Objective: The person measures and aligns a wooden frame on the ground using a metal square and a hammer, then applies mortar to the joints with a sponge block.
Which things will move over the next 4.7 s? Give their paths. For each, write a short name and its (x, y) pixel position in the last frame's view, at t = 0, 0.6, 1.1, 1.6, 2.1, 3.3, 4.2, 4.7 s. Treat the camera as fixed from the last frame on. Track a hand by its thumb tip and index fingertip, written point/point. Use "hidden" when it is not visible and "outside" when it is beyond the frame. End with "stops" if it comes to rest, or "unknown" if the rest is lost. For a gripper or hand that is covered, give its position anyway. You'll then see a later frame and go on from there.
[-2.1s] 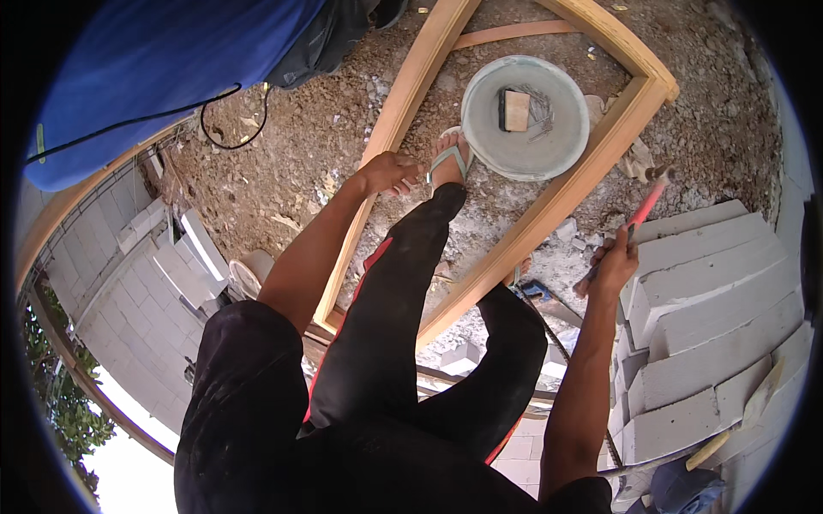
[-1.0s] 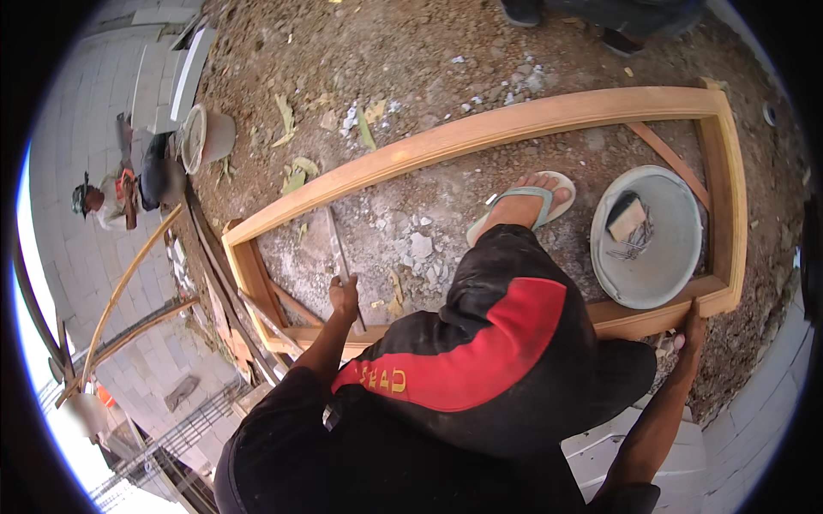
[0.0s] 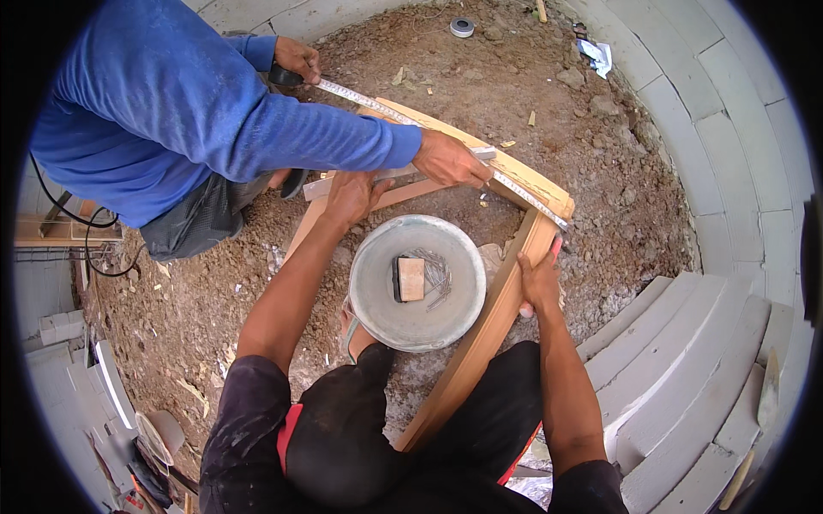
red-handled hammer: (554, 249) (557, 250) (547, 300) (557, 254) stops
left hand: (388, 181)/(384, 157) (331, 195)/(317, 176) (331, 198)/(326, 182) (336, 200)/(330, 184) (328, 198)/(322, 181) (330, 202)/(322, 181) (325, 201)/(320, 184) (328, 201)/(315, 180)

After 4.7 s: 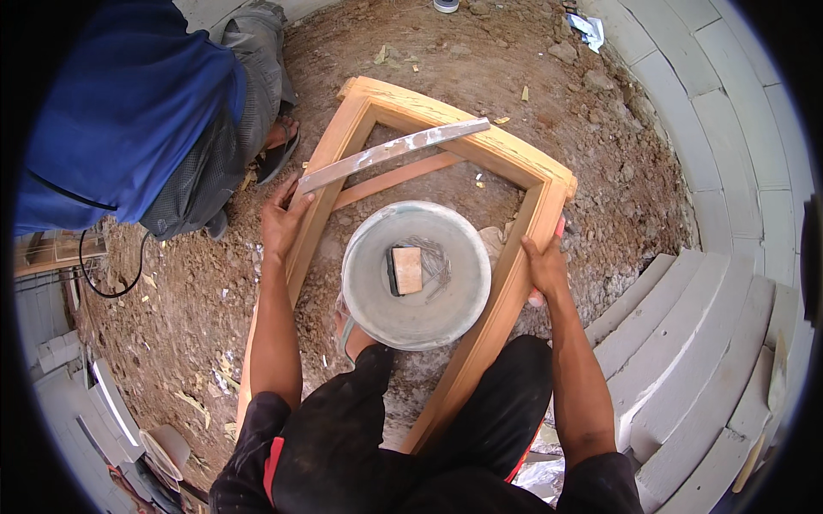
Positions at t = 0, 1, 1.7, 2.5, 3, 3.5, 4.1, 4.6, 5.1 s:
red-handled hammer: (558, 233) (550, 290) (557, 230) (558, 230) (555, 230) (557, 233) (560, 238) (559, 240) (567, 271)
metal nail: hidden hidden hidden hidden hidden (439, 216) (469, 112) stops
left hand: (311, 194)/(294, 172) (341, 196)/(332, 182) (408, 269)/(414, 258) (414, 243)/(416, 244) (424, 249)/(422, 249) (432, 228)/(445, 215) (475, 119)/(473, 104) (478, 121)/(475, 117) (478, 123)/(479, 120)
right hand: (524, 237)/(551, 234) (532, 236)/(554, 232) (524, 233)/(550, 232) (522, 236)/(556, 228) (521, 235)/(550, 233) (521, 238)/(553, 233) (527, 244)/(552, 241) (527, 243)/(549, 245) (560, 282)/(584, 267)

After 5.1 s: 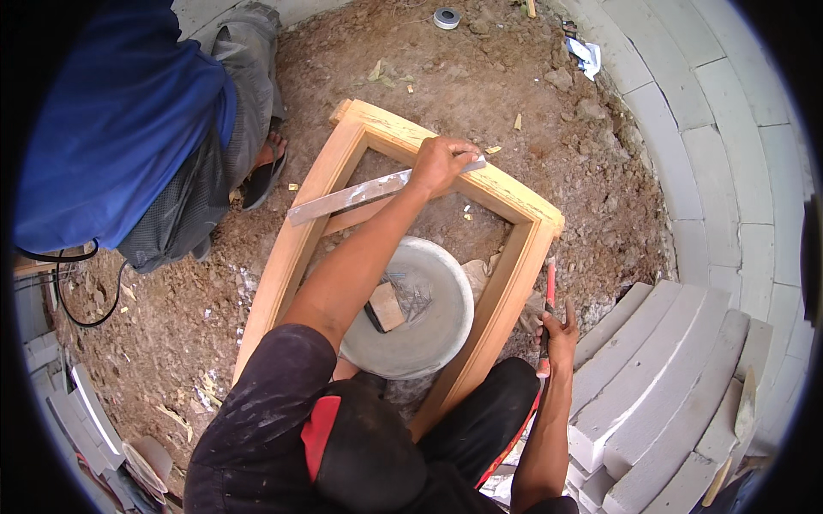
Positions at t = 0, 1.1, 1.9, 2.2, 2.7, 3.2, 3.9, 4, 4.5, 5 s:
red-handled hammer: (549, 303) (511, 217) (506, 220) (494, 217) (507, 224) (520, 201) (510, 205) (519, 207) (534, 194) (563, 173)
left hand: (474, 158)/(475, 153) (472, 159)/(470, 152) (471, 152)/(471, 140) (449, 126)/(439, 120) (429, 169)/(395, 185) (421, 168)/(385, 186) (427, 167)/(391, 187) (429, 167)/(394, 187) (426, 171)/(391, 192) (421, 166)/(386, 187)
right hand: (543, 315)/(565, 299) (501, 235)/(509, 228) (500, 233)/(510, 232) (487, 232)/(498, 231) (498, 237)/(505, 236) (510, 224)/(518, 224) (512, 222)/(524, 221) (516, 224)/(527, 227) (525, 216)/(534, 221) (536, 202)/(542, 211)

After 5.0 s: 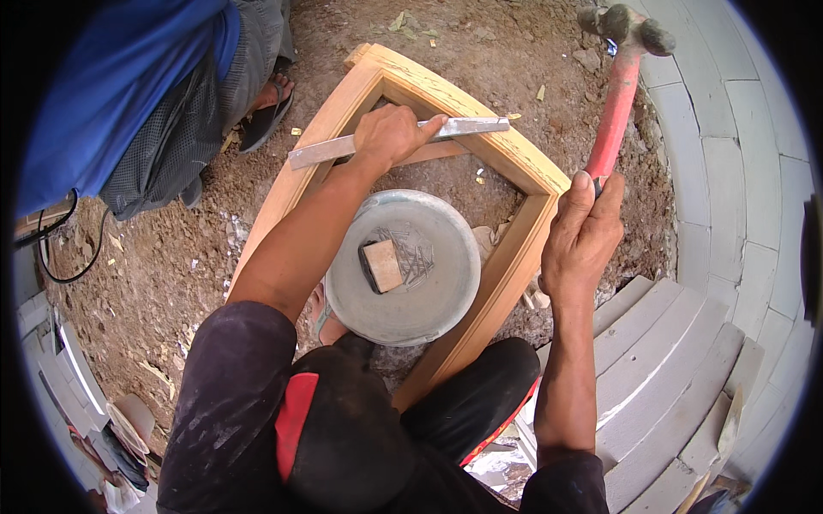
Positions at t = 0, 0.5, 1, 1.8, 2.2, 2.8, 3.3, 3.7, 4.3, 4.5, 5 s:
red-handled hammer: (604, 152) (607, 154) (577, 167) (629, 162) (626, 175) (533, 181) (559, 187) (554, 250) stops
right hand: (572, 176)/(575, 187) (572, 173)/(570, 185) (554, 184)/(560, 195) (579, 184)/(579, 187) (586, 197)/(575, 201) (528, 196)/(537, 203) (548, 202)/(541, 217) (549, 242)/(539, 256) stops

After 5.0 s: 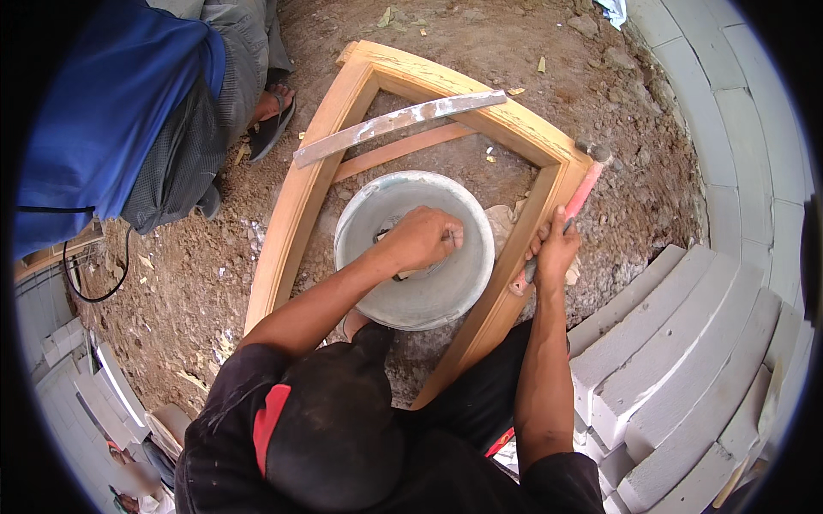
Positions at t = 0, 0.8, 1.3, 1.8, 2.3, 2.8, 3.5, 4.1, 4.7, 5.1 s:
red-handled hammer: (568, 215) (566, 215) (565, 205) (552, 144) (535, 153) (563, 144) (543, 146) (561, 147) (623, 142) (640, 162)
metal nail: (454, 236) (490, 87) stops
left hand: (451, 242)/(456, 237) (496, 95)/(497, 91) (498, 95)/(496, 92) (503, 100)/(495, 95) (500, 99)/(496, 92) (416, 114)/(378, 132) stops
right hand: (562, 205)/(552, 223) (562, 206)/(551, 223) (555, 205)/(545, 217) (539, 163)/(550, 170) (528, 165)/(541, 171) (544, 170)/(550, 176) (545, 158)/(554, 166) (548, 164)/(557, 174) (572, 169)/(576, 172) (584, 169)/(580, 175)

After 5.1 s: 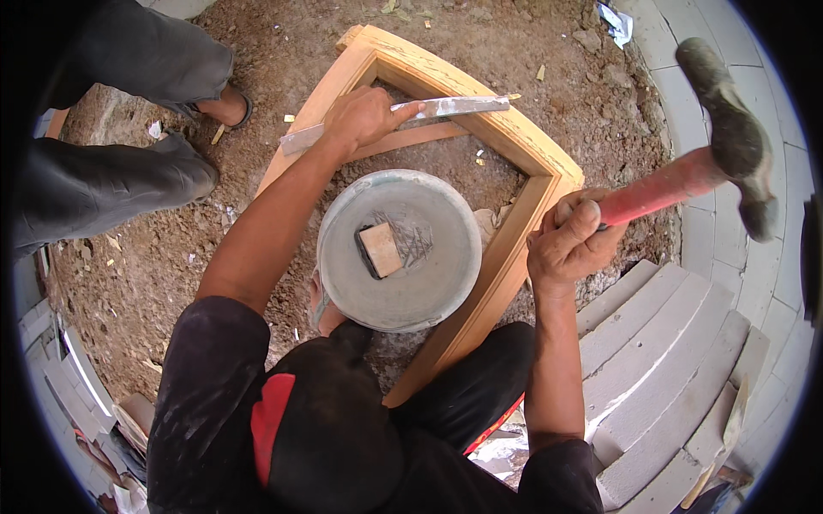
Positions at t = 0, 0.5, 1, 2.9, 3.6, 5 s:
red-handled hammer: (643, 197) (533, 174) (550, 147) (550, 234) (549, 232) (557, 234)
left hand: (422, 108)/(374, 126) (430, 109)/(380, 127) (419, 107)/(370, 122) (412, 222)/(414, 217) (399, 211)/(401, 210) (409, 209)/(407, 206)
right hand: (590, 196)/(582, 198) (550, 183)/(555, 192) (539, 164)/(546, 175) (541, 224)/(531, 239) (539, 223)/(530, 236) (554, 225)/(543, 242)

